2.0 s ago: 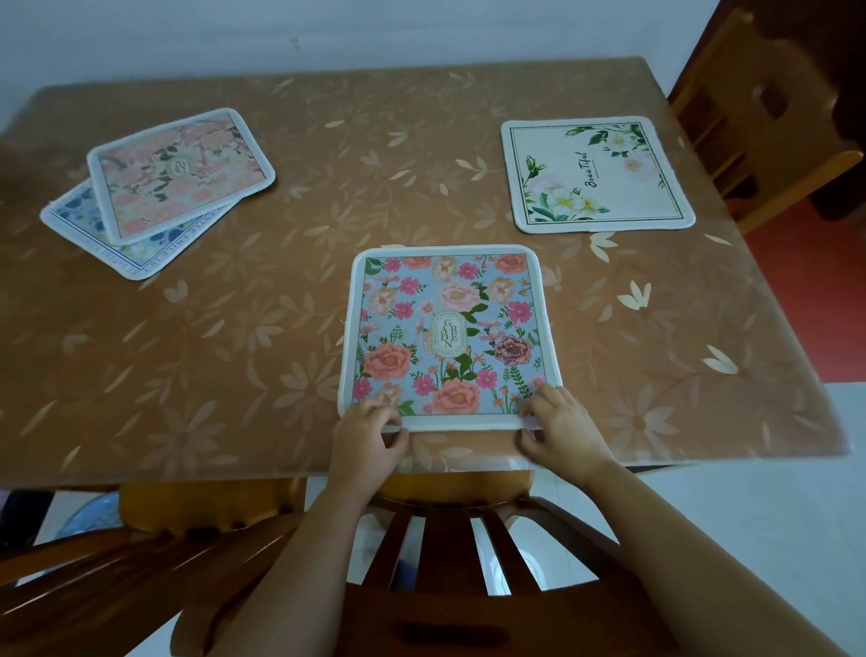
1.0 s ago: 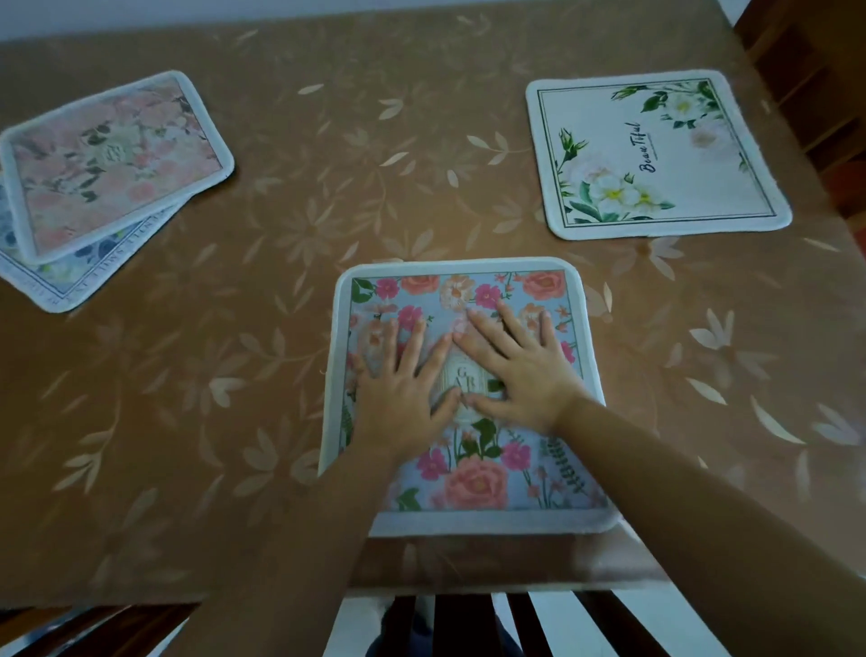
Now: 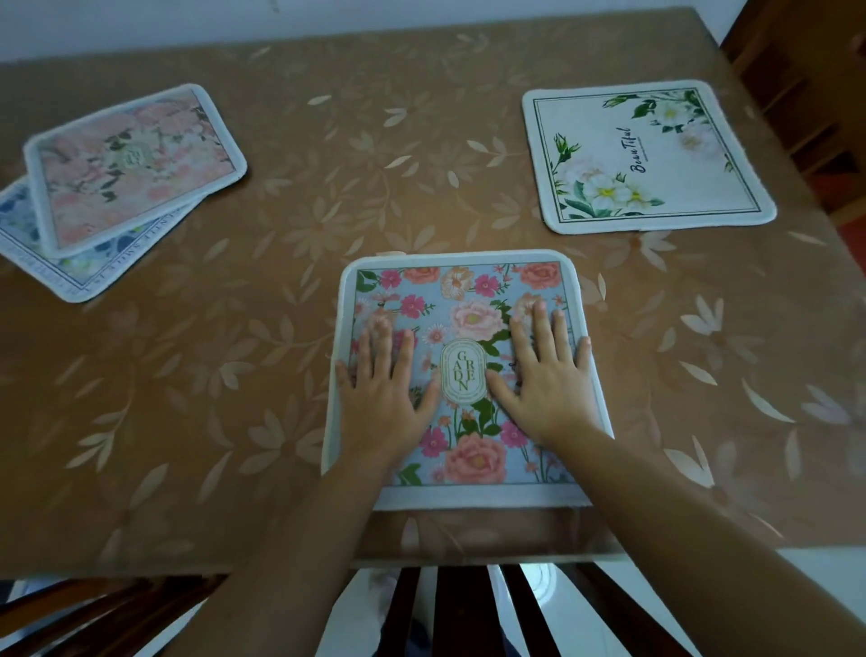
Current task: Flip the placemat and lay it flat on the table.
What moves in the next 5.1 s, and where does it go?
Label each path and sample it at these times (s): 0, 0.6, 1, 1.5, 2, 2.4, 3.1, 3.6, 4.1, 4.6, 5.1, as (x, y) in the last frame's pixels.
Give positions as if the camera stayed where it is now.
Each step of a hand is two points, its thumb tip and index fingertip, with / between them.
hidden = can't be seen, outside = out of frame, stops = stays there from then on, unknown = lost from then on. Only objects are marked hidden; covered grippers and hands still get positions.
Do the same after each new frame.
pink floral placemat: (133, 160) (133, 160) (133, 160) (133, 160) (133, 160) (133, 160) (133, 160) (133, 160) (133, 160) (130, 161) (96, 200)
left hand: (434, 377)/(406, 325) (439, 474)/(412, 423) (408, 488)/(398, 436) outside outside outside outside outside (33, 291)/(29, 265) (60, 259)/(59, 238) (45, 310)/(34, 304)
right hand: (490, 367)/(520, 313) (495, 455)/(521, 392) (473, 484)/(487, 432) outside/(233, 613) outside outside outside outside (53, 274)/(56, 249) (68, 255)/(56, 253) (50, 306)/(41, 306)

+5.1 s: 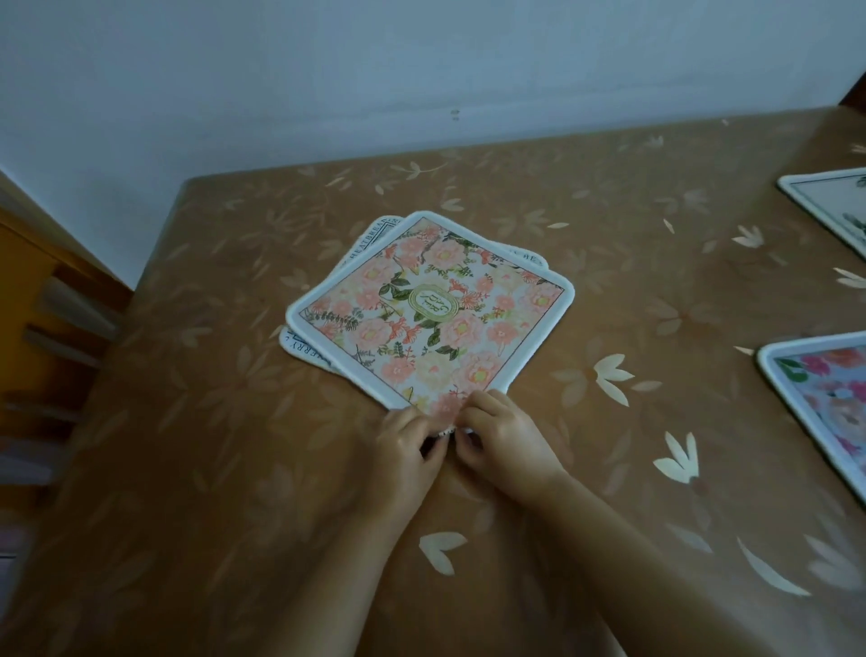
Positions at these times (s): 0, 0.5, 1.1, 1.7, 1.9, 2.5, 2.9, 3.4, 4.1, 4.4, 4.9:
pink floral placemat: (432, 307) (455, 418) (500, 457) (471, 488) (471, 485) (482, 479) (485, 474) (486, 466) (508, 417) stops
left hand: (439, 441)/(438, 435) (513, 651)/(505, 651) outside/(485, 656) outside outside outside outside outside unknown
right hand: (465, 436)/(468, 438) (535, 643)/(541, 648) outside outside outside outside outside outside outside unknown

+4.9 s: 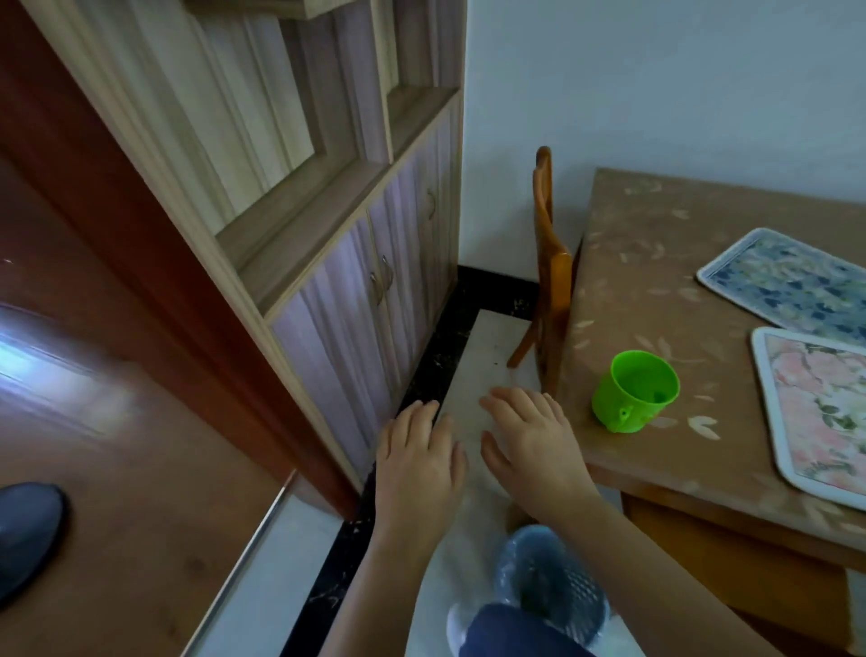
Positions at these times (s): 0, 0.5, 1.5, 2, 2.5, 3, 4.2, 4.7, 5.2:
blue floral placemat with lettered border: (792, 283) (792, 283) (792, 283) (792, 283) (792, 283) (797, 286) (731, 255) (715, 258) (701, 263)
left hand: (452, 452)/(443, 423) (439, 291)/(438, 270) (578, 205)/(590, 192) (660, 232)/(676, 222) (684, 279)/(705, 270) (690, 281)/(706, 276) (647, 246)/(648, 240) (643, 236)/(650, 234) (634, 244)/(637, 240)
right hand: (487, 439)/(484, 403) (466, 283)/(469, 261) (603, 226)/(620, 213) (684, 255)/(701, 245) (701, 283)/(721, 280) (704, 281)/(717, 278) (655, 257)/(655, 252) (647, 266)/(650, 259) (642, 247)/(644, 253)

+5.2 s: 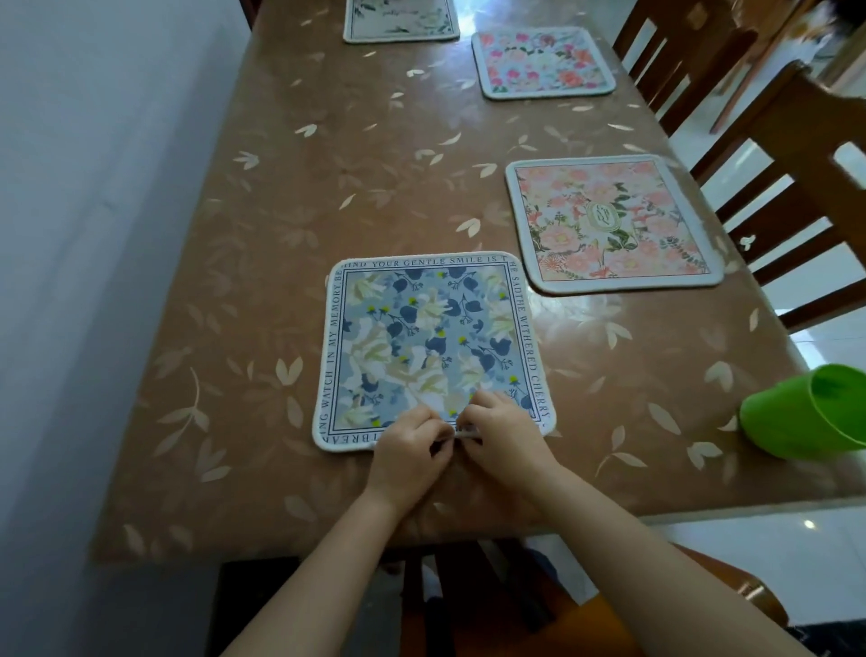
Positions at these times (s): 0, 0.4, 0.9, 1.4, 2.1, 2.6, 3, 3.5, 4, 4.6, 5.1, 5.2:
blue floral placemat with lettered border: (428, 341) (430, 339) (363, 366) (364, 366) (401, 355) (412, 347) (417, 344) (417, 360) stops
left hand: (447, 444)/(446, 439) (396, 447)/(397, 440) (404, 462)/(400, 463) (405, 471)/(398, 448) (402, 465)/(404, 460) (440, 451)/(440, 450) (389, 459)/(383, 455) (389, 485)/(385, 478) (389, 487)/(388, 488) (387, 485)/(386, 485) (393, 487)/(387, 484) (396, 487)/(385, 475)
right hand: (464, 429)/(465, 424) (473, 431)/(471, 432) (460, 421)/(457, 419) (440, 439)/(433, 439) (509, 410)/(507, 404) (505, 442)/(507, 438) (499, 449)/(500, 442) (501, 453)/(499, 455) (508, 463)/(506, 462) stops

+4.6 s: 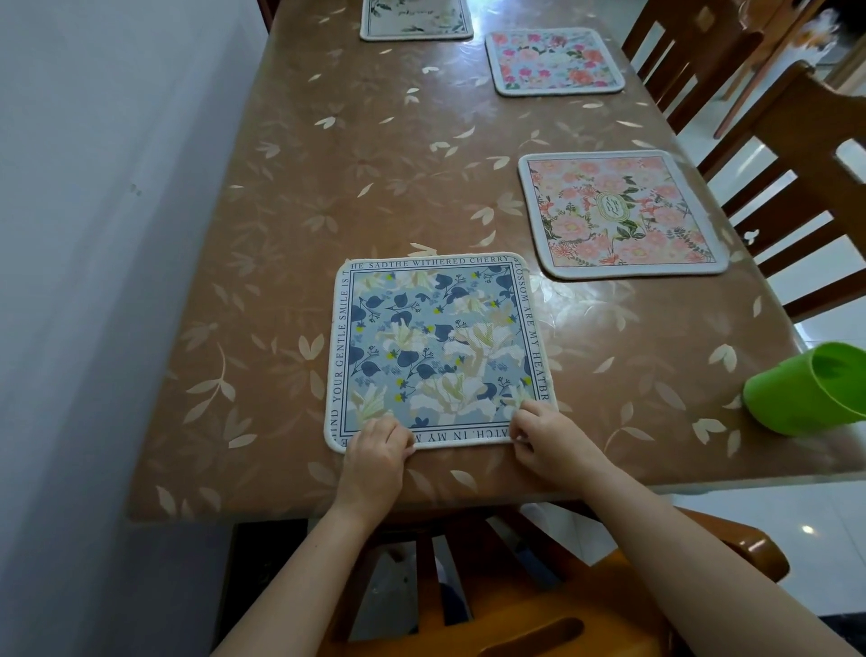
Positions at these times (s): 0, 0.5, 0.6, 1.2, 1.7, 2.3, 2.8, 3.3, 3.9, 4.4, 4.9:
left hand: (406, 453)/(406, 452) (412, 456)/(406, 452) (414, 456)/(404, 444) (426, 373)/(414, 331) (420, 285)/(401, 256) (427, 370)/(405, 325) (444, 420)/(421, 388) (510, 415)/(491, 386) outside/(859, 396) outside outside
right hand: (522, 434)/(520, 433) (521, 435)/(521, 436) (517, 435)/(519, 432) (458, 388)/(448, 339) (445, 287)/(444, 250) (468, 369)/(472, 322) (468, 425)/(473, 380) (534, 397)/(534, 360) outside outside outside

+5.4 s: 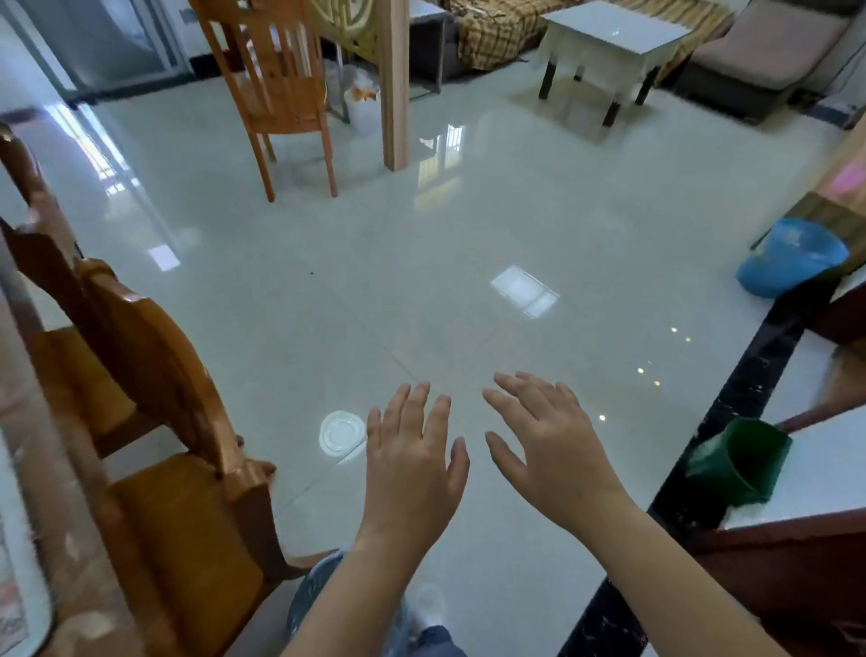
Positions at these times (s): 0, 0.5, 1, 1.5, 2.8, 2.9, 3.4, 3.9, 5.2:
pink floral placemat: (16, 555) (16, 555) (16, 555) (16, 555) outside outside outside outside outside
left hand: (454, 446)/(441, 402) (442, 303)/(427, 271) (318, 237)/(292, 214) (36, 288)/outside (24, 528)/(26, 552) (21, 530)/(28, 550) (31, 529)/(30, 533) (34, 527)/(14, 532) (14, 469)/outside
right hand: (492, 437)/(492, 395) (470, 276)/(465, 246) (351, 204)/(336, 181) (77, 248)/(37, 231) (30, 475)/outside (35, 474)/outside (26, 473)/outside outside outside

